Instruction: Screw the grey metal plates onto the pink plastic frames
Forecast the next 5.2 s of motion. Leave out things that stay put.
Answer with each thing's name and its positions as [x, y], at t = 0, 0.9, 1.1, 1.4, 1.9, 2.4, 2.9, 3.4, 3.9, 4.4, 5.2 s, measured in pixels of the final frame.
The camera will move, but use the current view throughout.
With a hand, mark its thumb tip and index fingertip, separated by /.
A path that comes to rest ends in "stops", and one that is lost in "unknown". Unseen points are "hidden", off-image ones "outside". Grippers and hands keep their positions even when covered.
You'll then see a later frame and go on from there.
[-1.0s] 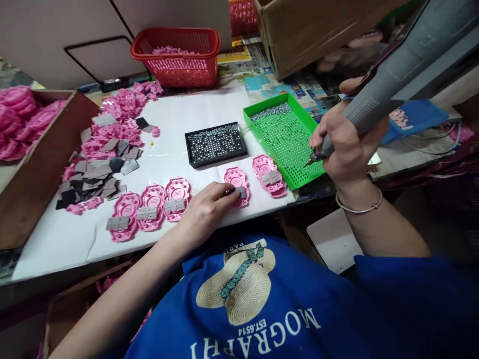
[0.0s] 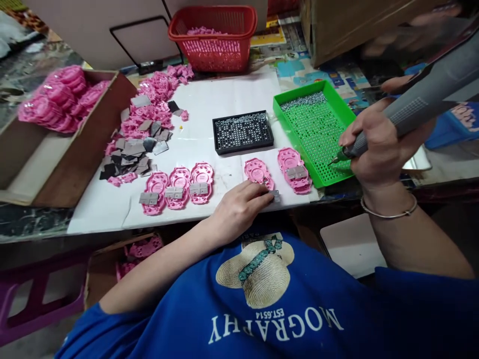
grey electric screwdriver: [427, 98] [407, 111] [406, 112] [404, 112] [370, 104] [321, 92] [320, 92] [356, 68] outside outside outside
dark grey metal plate: [274, 196] [262, 185] [262, 184] [261, 185] [262, 185] [262, 184] [262, 185] [262, 184] [273, 183] stops
left hand: [265, 201]/[274, 197] [251, 189]/[262, 186] [251, 190]/[261, 186] [250, 189]/[261, 186] [250, 191]/[261, 187] [253, 192]/[261, 187] [253, 191]/[260, 190] [253, 191]/[261, 190] [261, 188]/[273, 185] stops

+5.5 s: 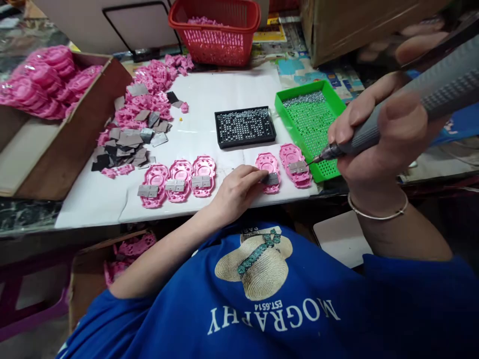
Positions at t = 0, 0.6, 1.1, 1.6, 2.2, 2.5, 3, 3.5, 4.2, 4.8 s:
grey electric screwdriver: [423, 102] [351, 103] [359, 102] outside outside outside outside [359, 96] [338, 103] outside
left hand: [263, 185]/[269, 174] [260, 183]/[271, 161] [261, 182]/[271, 160] [263, 186]/[271, 161] [264, 186]/[272, 160] [263, 186]/[272, 160] [266, 188]/[272, 159] [270, 190]/[269, 153] [271, 189]/[271, 164] [267, 188]/[269, 153]
right hand: [378, 93]/[397, 55] [290, 144]/[302, 108] [276, 159]/[286, 135] [375, 97]/[400, 60] [370, 105]/[389, 86] [367, 107]/[384, 89] [375, 96]/[399, 72] [286, 149]/[298, 107] [265, 159]/[276, 129] [376, 84]/[402, 47]

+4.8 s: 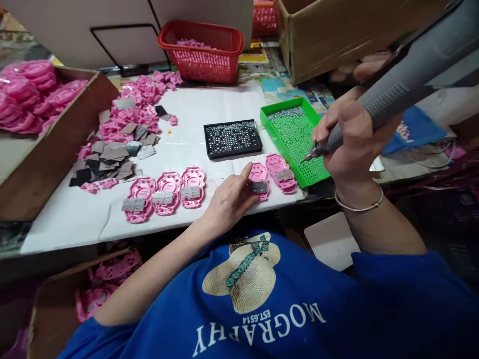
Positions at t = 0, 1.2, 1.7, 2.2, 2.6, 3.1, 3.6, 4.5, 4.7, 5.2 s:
grey electric screwdriver: [412, 80] [411, 75] [420, 64] [301, 100] [289, 102] [283, 100] [309, 94] [327, 107] [321, 108] [292, 108]
left hand: [257, 196]/[257, 163] [257, 197]/[256, 162] [257, 196]/[254, 159] [258, 196]/[241, 149] [258, 195]/[243, 150] [260, 195]/[250, 157] [257, 193]/[254, 164] [260, 194]/[258, 189] [262, 199]/[256, 192] [258, 201]/[264, 190]
right hand: [337, 108]/[353, 80] [331, 120]/[348, 101] [342, 106]/[355, 88] [252, 144]/[262, 113] [245, 146]/[253, 119] [235, 155]/[243, 131] [252, 140]/[260, 109] [272, 148]/[278, 112] [268, 142]/[279, 108] [244, 152]/[253, 121]

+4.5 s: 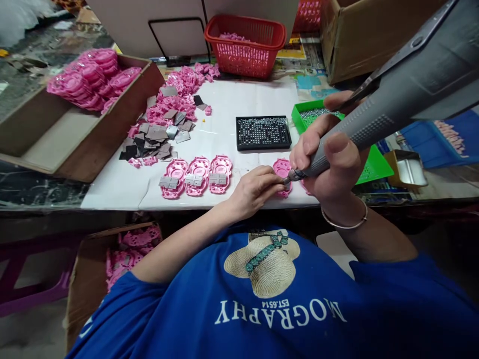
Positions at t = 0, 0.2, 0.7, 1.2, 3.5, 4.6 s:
grey electric screwdriver: [400, 100] [389, 102] [349, 101] [343, 89] [418, 122] [471, 83]
pink plastic frame: [282, 177] [282, 177] [282, 175] [282, 178] [305, 164] [305, 164]
dark grey metal plate: [284, 184] [282, 184] [283, 181] [282, 180] [306, 168] [306, 168]
pink plastic frame with light grey plate: [220, 175] [220, 175] [220, 175] [220, 175] [273, 178] [272, 178]
left hand: [286, 189]/[284, 184] [286, 194]/[281, 187] [280, 196]/[287, 186] [281, 196]/[286, 187] [270, 189]/[276, 184] [269, 188]/[277, 185]
right hand: [327, 138]/[334, 104] [320, 133]/[335, 100] [287, 142]/[299, 113] [275, 145]/[285, 128] [395, 115]/[417, 84] [382, 115]/[396, 99]

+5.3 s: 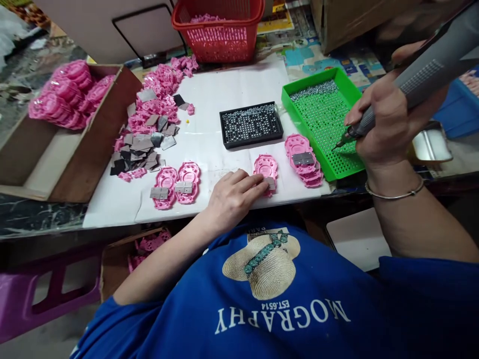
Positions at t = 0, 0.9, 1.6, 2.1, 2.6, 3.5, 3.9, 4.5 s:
grey electric screwdriver: [427, 75] hidden [352, 81] [362, 51] outside outside [422, 95] [328, 107]

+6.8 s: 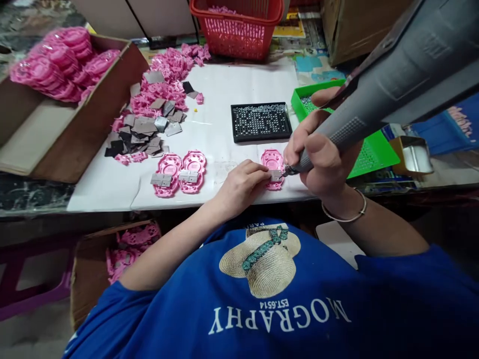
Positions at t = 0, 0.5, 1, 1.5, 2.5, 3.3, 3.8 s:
grey electric screwdriver: [397, 80] [374, 91] [459, 55] outside outside outside outside
right hand: [306, 138]/[318, 100] [291, 146]/[302, 112] [339, 116]/[354, 77] [398, 92]/[427, 71] [396, 101]/[422, 83] [410, 87]/[430, 64] [387, 97]/[401, 82]

